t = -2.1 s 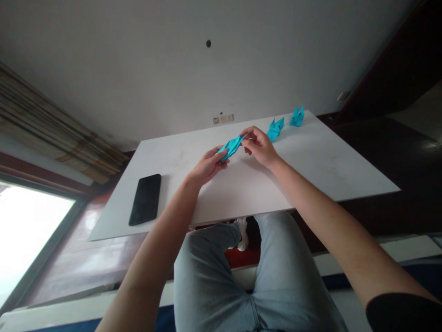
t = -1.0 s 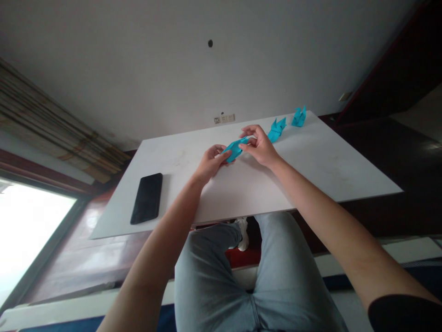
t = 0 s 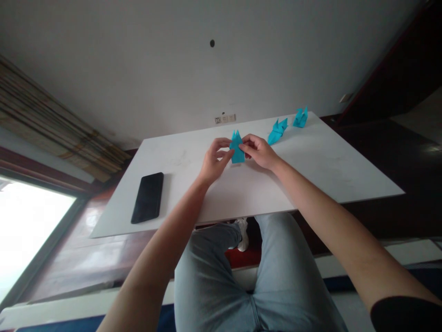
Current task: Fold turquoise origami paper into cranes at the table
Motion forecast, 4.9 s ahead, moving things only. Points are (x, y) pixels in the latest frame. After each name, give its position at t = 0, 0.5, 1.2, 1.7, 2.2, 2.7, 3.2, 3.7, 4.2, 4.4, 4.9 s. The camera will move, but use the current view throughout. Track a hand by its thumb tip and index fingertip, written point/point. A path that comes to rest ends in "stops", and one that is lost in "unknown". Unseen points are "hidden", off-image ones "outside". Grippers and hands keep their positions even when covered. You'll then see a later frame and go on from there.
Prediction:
turquoise origami paper crane: (237, 148) (234, 146) (235, 147) (236, 143) (237, 149) (236, 155) (236, 140) (233, 140) (235, 140) (235, 146) (237, 147)
left hand: (237, 151)/(231, 144) (233, 146)/(224, 145) (241, 156)/(235, 146) (236, 150)/(227, 147) (235, 152)/(232, 152) (235, 152)/(230, 153) (235, 150)/(226, 145) (235, 153)/(226, 146) (220, 140)/(233, 147) (235, 150)/(234, 148) (236, 154)/(232, 150)
right hand: (238, 146)/(241, 147) (236, 151)/(242, 144) (233, 155)/(241, 144) (234, 152)/(239, 149) (234, 154)/(238, 142) (236, 154)/(241, 153) (235, 151)/(241, 143) (237, 149)/(242, 140) (238, 147)/(239, 148) (235, 153)/(241, 145) (234, 156)/(241, 149)

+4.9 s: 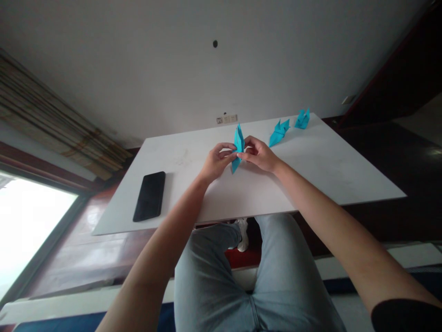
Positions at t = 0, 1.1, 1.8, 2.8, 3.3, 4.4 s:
turquoise origami paper crane: (238, 148) (235, 146) (238, 148) (237, 163) (238, 162) (243, 157)
left hand: (238, 154)/(233, 150) (235, 150)/(225, 142) (238, 154)/(239, 149) (225, 141)/(218, 140) (236, 149)/(233, 154) (228, 147)/(225, 143)
right hand: (236, 156)/(242, 150) (237, 151)/(241, 139) (237, 150)/(244, 140) (235, 164)/(240, 162) (234, 163)/(243, 161) (238, 154)/(241, 155)

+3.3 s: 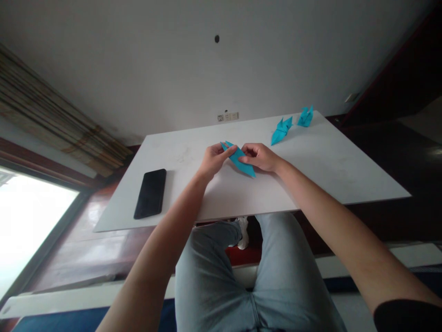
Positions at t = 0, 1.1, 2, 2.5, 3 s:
turquoise origami paper crane: (240, 160) (245, 155) (242, 155) (244, 151) (241, 166)
left hand: (238, 146)/(235, 152) (231, 145)/(227, 141) (228, 139)/(222, 138) (225, 145)/(225, 147) (218, 145)/(221, 148)
right hand: (236, 161)/(245, 159) (240, 152)/(243, 152) (237, 153)/(244, 154) (242, 147)/(248, 145) (241, 164)/(245, 161)

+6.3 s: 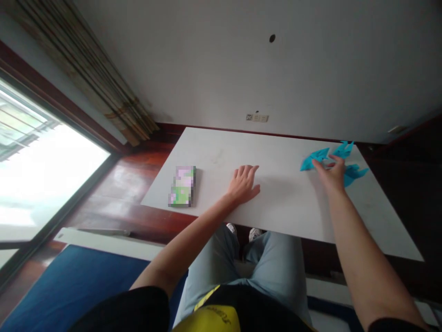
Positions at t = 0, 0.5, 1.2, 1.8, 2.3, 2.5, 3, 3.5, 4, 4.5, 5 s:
turquoise origami paper crane: (315, 160) (281, 150) (269, 149) (272, 151) (275, 148) (273, 149) (272, 150) (271, 152) (266, 156) (271, 151) (271, 151)
left hand: (258, 186)/(258, 167) (268, 159)/(267, 148) (271, 155)/(262, 155) (269, 155)/(264, 151) (275, 154)/(273, 150) (276, 157)/(273, 152) (271, 154)/(265, 152) (270, 157)/(262, 147) (272, 150)/(265, 150) (269, 155)/(264, 152) (275, 153)/(268, 152)
right hand: (312, 163)/(325, 157) (284, 147)/(285, 155) (277, 152)/(273, 150) (269, 159)/(272, 156) (271, 155)/(273, 155) (270, 156)/(272, 156) (269, 157)/(274, 158) (270, 158)/(273, 156) (265, 163)/(268, 161) (270, 156)/(274, 156) (268, 160)/(273, 158)

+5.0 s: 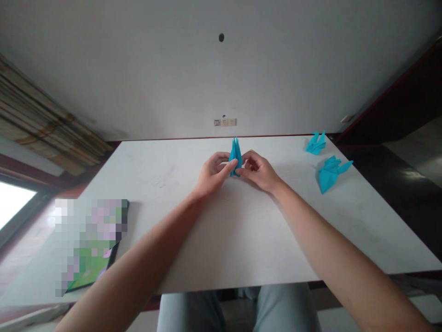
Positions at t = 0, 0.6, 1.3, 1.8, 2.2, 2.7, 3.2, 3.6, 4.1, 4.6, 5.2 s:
left hand: (239, 161)/(233, 160) (238, 162)/(228, 152) (234, 160)/(234, 167) (240, 170)/(233, 162) (243, 174)/(233, 164) (240, 169)/(231, 158) (241, 175)/(236, 159) (242, 171)/(229, 158) (239, 162)/(231, 166) (240, 164)/(231, 160) (240, 167)/(232, 161)
right hand: (232, 172)/(241, 166) (238, 162)/(244, 167) (245, 152)/(248, 157) (242, 159)/(250, 157) (237, 166)/(244, 165) (237, 166)/(247, 160) (239, 163)/(245, 161) (239, 159)/(244, 157) (239, 162)/(243, 159) (240, 159)/(244, 160) (248, 150)/(249, 161)

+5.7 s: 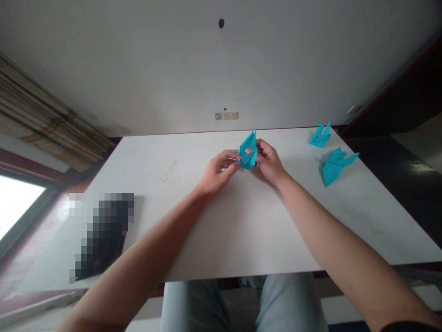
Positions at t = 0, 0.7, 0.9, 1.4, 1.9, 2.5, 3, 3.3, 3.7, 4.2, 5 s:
turquoise origami paper crane: (248, 152) (241, 155) (232, 150) (237, 143) (238, 147) (236, 151) (241, 154) stops
left hand: (241, 162)/(240, 163) (245, 169)/(239, 158) (245, 161)/(236, 156) (243, 158)/(238, 154) (244, 153)/(237, 150) (235, 146)/(231, 146) (243, 153)/(236, 156) (243, 153)/(233, 157) (240, 153)/(231, 148) (246, 166)/(231, 155) (240, 157)/(233, 161)
right hand: (244, 149)/(248, 151) (247, 149)/(249, 152) (244, 151)/(242, 151) (241, 155)/(245, 145) (239, 155)/(245, 143) (236, 159)/(239, 160) (240, 155)/(244, 156) (241, 151)/(248, 148) (240, 152)/(246, 144) (241, 150)/(244, 149) (245, 155)/(246, 142)

